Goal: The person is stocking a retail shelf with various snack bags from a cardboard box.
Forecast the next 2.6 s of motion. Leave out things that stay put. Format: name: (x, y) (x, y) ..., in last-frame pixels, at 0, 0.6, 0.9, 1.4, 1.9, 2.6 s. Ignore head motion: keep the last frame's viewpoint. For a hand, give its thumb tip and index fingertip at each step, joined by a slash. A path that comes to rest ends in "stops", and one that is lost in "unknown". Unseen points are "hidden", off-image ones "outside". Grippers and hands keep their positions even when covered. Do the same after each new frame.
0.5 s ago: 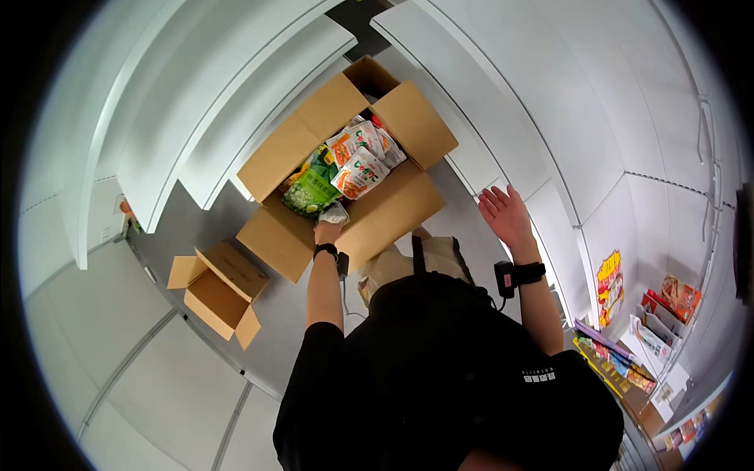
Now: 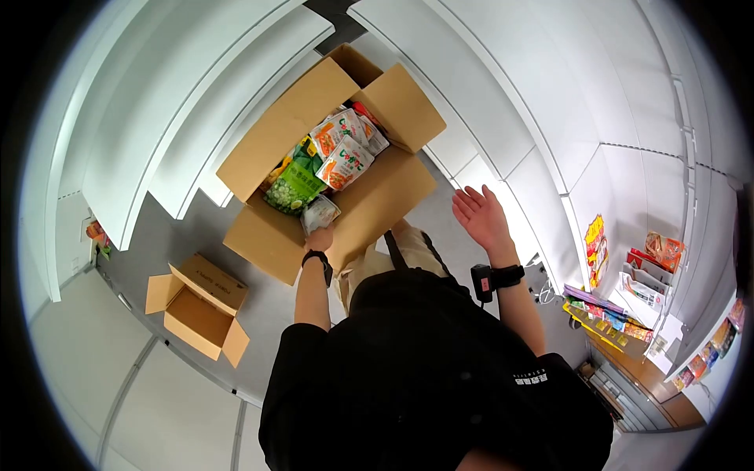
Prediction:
white Calbee snack bag: (319, 213) (328, 221) (361, 211) (528, 266) (581, 331) (614, 320)
left hand: (333, 224)/(324, 230) (330, 236)/(326, 236) (360, 226)/(357, 225) (515, 269)/(513, 270) (583, 322)/(581, 319) (617, 314)/(614, 307)
right hand: (485, 187)/(466, 190) (497, 212)/(478, 212) (505, 224)/(487, 223) (567, 282)/(558, 267) (590, 333)/(586, 329) (618, 327)/(617, 323)

